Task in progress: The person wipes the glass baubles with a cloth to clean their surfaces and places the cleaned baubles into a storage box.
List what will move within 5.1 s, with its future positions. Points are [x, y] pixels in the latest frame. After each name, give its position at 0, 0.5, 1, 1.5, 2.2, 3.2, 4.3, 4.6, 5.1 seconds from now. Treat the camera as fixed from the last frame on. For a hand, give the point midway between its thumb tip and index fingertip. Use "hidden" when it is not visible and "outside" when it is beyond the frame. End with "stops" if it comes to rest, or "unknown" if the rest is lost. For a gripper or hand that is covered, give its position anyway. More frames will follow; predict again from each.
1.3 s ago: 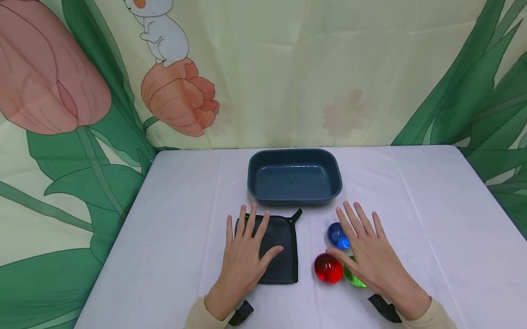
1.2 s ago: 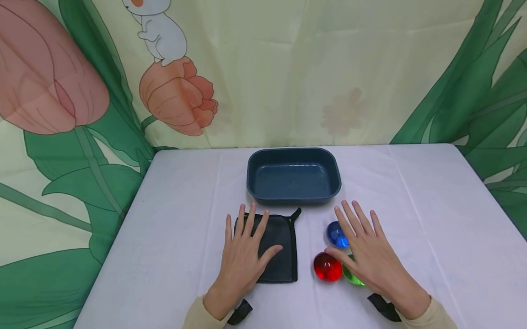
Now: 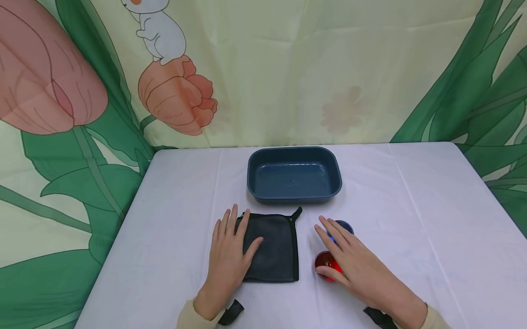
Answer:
dark gray cloth: [270, 248] [270, 248] [270, 248] [270, 248] [270, 247] [273, 244] [277, 241] [285, 246] [288, 246]
red glass bauble: [328, 266] [328, 266] [328, 266] [328, 266] [326, 268] [322, 246] [307, 233] [304, 235] [303, 231]
left hand: [257, 225] [250, 228] [246, 232] [245, 234] [243, 235] [249, 229] [263, 219] [273, 220] [281, 225]
right hand: [318, 248] [317, 260] [319, 268] [321, 275] [322, 276] [318, 253] [304, 240] [301, 242] [301, 237]

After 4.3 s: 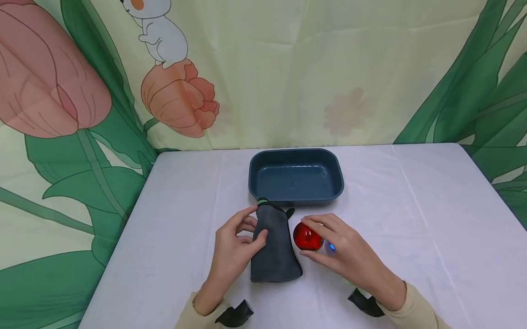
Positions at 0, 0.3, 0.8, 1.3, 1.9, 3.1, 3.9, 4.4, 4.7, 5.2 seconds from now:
dark gray cloth: [273, 245] [279, 247] [285, 246] [290, 241] stops
red glass bauble: [308, 236] [305, 238] [304, 233] [306, 229] [301, 228] [294, 224] stops
left hand: [264, 221] [274, 222] [282, 227] [286, 231] [291, 229] [298, 227] stops
right hand: [305, 242] [302, 244] [302, 239] [304, 236] [303, 237] [298, 235] [297, 235] [305, 235] [306, 233] [306, 227]

